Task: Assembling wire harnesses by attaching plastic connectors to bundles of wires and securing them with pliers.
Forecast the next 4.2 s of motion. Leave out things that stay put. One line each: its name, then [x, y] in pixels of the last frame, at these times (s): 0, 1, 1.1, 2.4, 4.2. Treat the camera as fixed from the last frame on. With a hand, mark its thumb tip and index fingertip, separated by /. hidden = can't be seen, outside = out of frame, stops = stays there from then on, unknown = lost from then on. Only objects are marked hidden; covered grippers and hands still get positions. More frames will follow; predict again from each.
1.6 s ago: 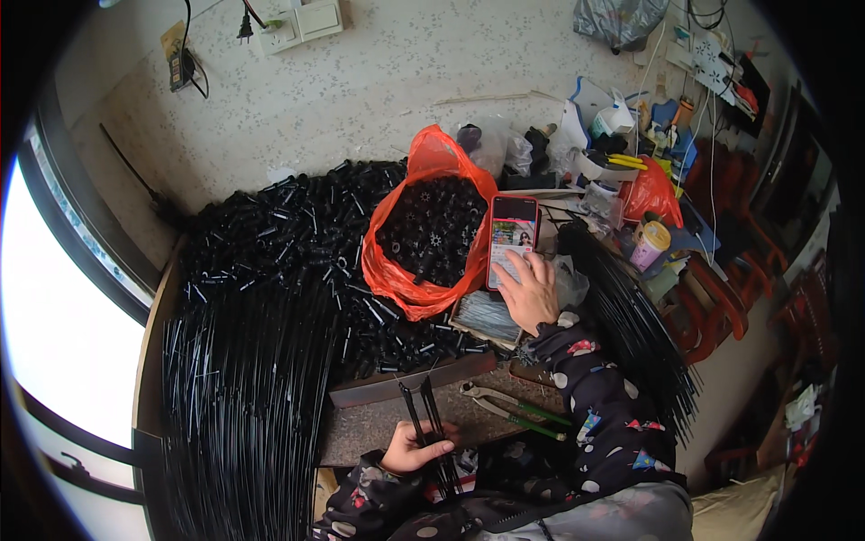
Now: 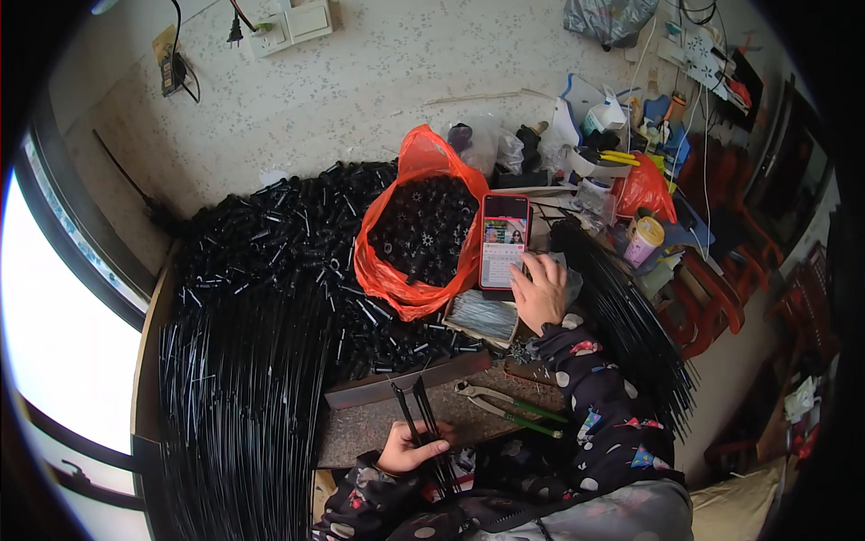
black rib bundle with plastic hub: [427, 438] [426, 438] [426, 438] [431, 462] [431, 492]
left hand: [444, 445]/[449, 430] [444, 446]/[448, 431] [443, 446]/[447, 432] [441, 463]/[434, 441] [409, 487]/[420, 474]
right hand: [512, 286]/[510, 268] [523, 275]/[522, 257] [524, 274]/[524, 256] [450, 453]/[443, 442] [448, 494]/[447, 476]

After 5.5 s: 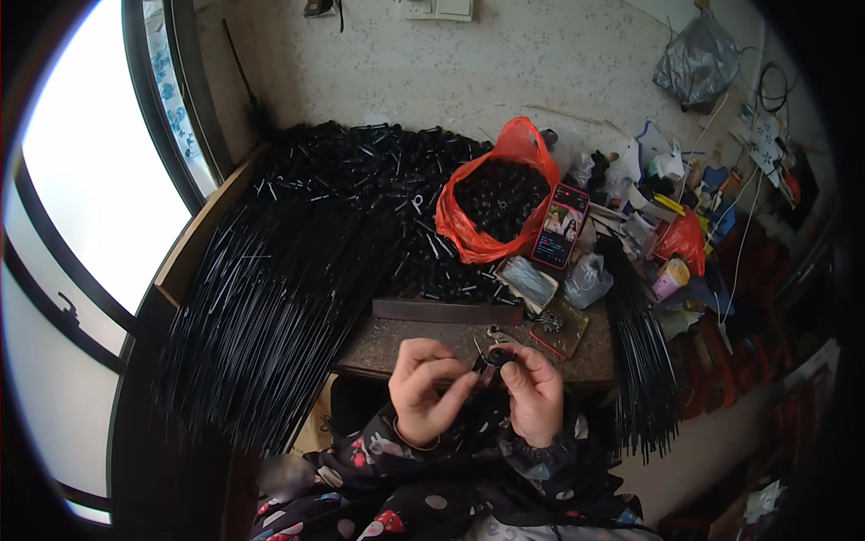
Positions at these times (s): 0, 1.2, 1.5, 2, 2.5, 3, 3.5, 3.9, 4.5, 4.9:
black rib bundle with plastic hub: [492, 365] [460, 393] [454, 378] [437, 383] [407, 366] [415, 359] [419, 351] [419, 356] [422, 357] [440, 360]
green-handled pliers: [511, 339] [511, 339] [511, 339] [521, 359] [488, 387] [463, 418] [461, 403] [474, 412] [481, 407] [472, 411]
left hand: [468, 370]/[460, 359] [447, 394]/[475, 391] [457, 388]/[465, 380] [464, 388]/[463, 389] [396, 328]/[427, 312] [433, 354]/[458, 346] [464, 382]/[453, 347] [465, 402]/[451, 343] [473, 375]/[458, 345] [481, 360]/[471, 344]
right hand: [500, 369]/[491, 349] [465, 407]/[495, 349] [477, 394]/[491, 372] [532, 393]/[535, 369] [516, 426]/[525, 413] [479, 459]/[465, 444] [470, 445]/[467, 419] [495, 461]/[473, 461] [486, 440]/[464, 409] [467, 452]/[463, 450]

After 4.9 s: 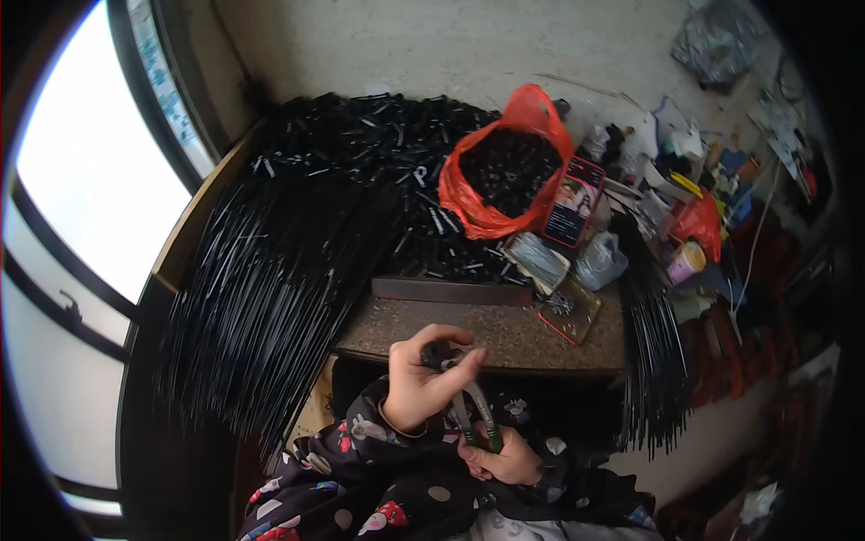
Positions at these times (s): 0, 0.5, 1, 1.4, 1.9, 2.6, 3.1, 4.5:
black rib bundle with plastic hub: [435, 356] [430, 360] [435, 354] [469, 367] [517, 412] [495, 388] [489, 386] [401, 368]
green-handled pliers: [472, 406] [547, 302] [534, 307] [612, 294] [637, 362] [591, 350] [589, 382] [468, 409]
left hand: [480, 356]/[470, 338] [479, 374]/[465, 327] [481, 368]/[471, 331] [508, 388]/[508, 339] [545, 435]/[543, 359] [536, 416]/[527, 348] [520, 418]/[517, 339] [454, 371]/[441, 344]
right hand: [465, 450]/[461, 447] [565, 317]/[570, 305] [559, 323]/[558, 311] [564, 323]/[574, 310] [547, 374]/[568, 364] [516, 395]/[530, 376] [498, 393]/[526, 373] [472, 441]/[468, 400]

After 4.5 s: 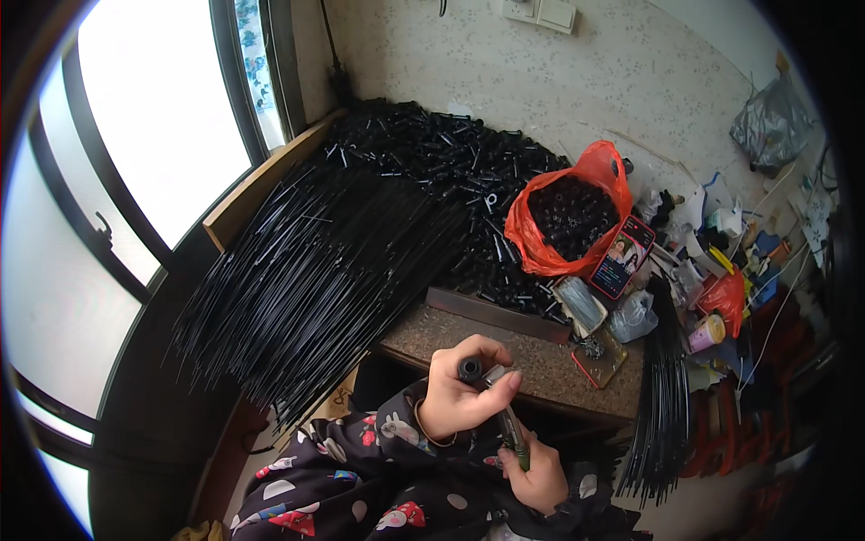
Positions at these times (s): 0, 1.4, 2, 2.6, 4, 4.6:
black rib bundle with plastic hub: [470, 369] [714, 339] [662, 342] hidden hidden hidden
green-handled pliers: [511, 421] [588, 379] stops
bundle of thin black ribs: hidden hidden hidden hidden [285, 117] [472, 136]
left hand: [519, 380]/[510, 354] [463, 391]/[463, 366] [282, 271]/[280, 272] [248, 252]/[232, 236] [285, 146]/[283, 160] [492, 151]/[482, 164]
right hand: [502, 453]/[509, 414] [698, 396]/[713, 385] [652, 393]/[673, 371] [521, 386]/[518, 365] [547, 387]/[542, 367] [554, 389]/[553, 367]

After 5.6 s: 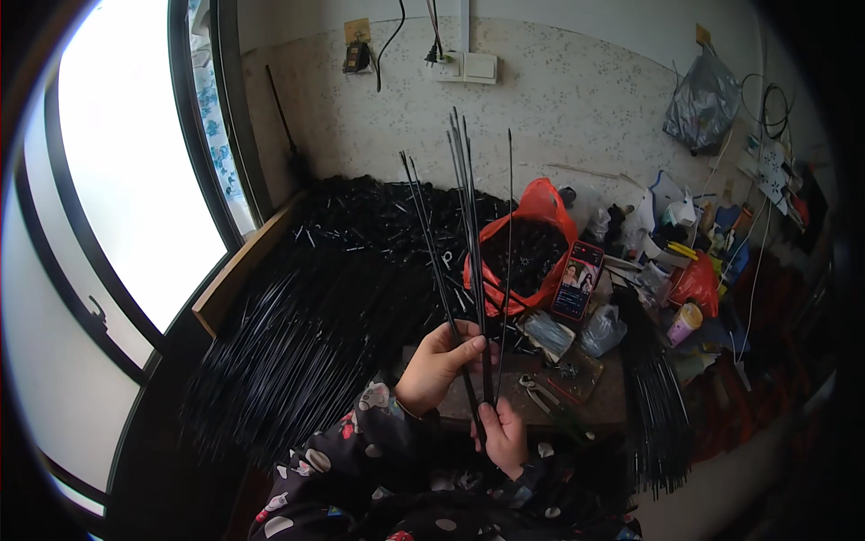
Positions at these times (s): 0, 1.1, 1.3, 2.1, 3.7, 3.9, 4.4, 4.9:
bundle of thin black ribs: [476, 304] [469, 290] [481, 286] [472, 308] [465, 394] [466, 390] [463, 381] [461, 378]
single thin black rib: hidden [428, 294] [398, 252] hidden hidden hidden hidden hidden
left hand: [477, 335]/[481, 328] [456, 313]/[472, 333] [406, 247]/[414, 277] [493, 329]/[505, 328] [464, 447]/[481, 439] [469, 443]/[489, 431] stops
right hand: [482, 406]/[476, 412] [486, 403]/[474, 404] [490, 397]/[481, 390] [468, 424]/[463, 415] [472, 363]/[463, 368] [482, 351]/[486, 340] [593, 336]/[594, 319] [575, 337]/[576, 315]

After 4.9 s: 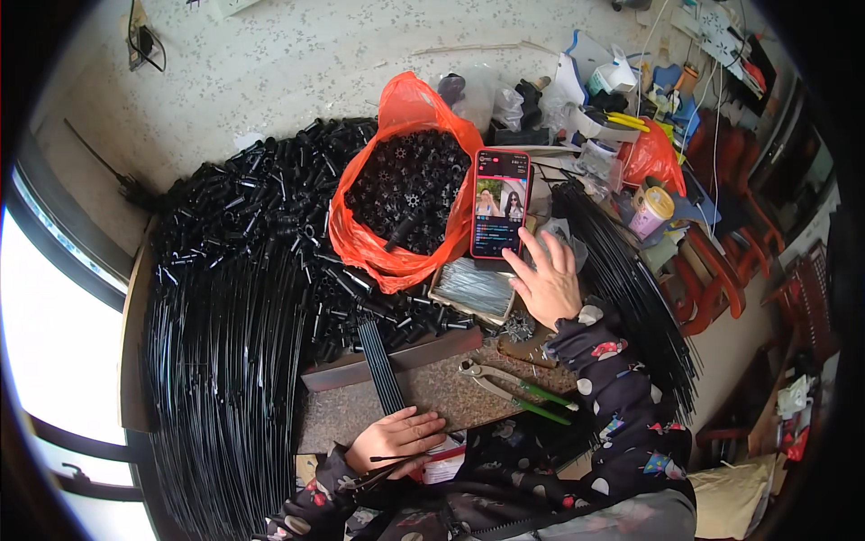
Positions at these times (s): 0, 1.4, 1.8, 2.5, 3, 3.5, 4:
bundle of thin black ribs: [387, 385] hidden [386, 385] [382, 387] [383, 407] [379, 415] [376, 426]
right hand: [517, 280]/[509, 251] [538, 285]/[535, 265] [537, 287]/[534, 267] [493, 367]/[485, 309] [391, 489]/[373, 468] [405, 492]/[380, 470] [470, 297]/[471, 292]

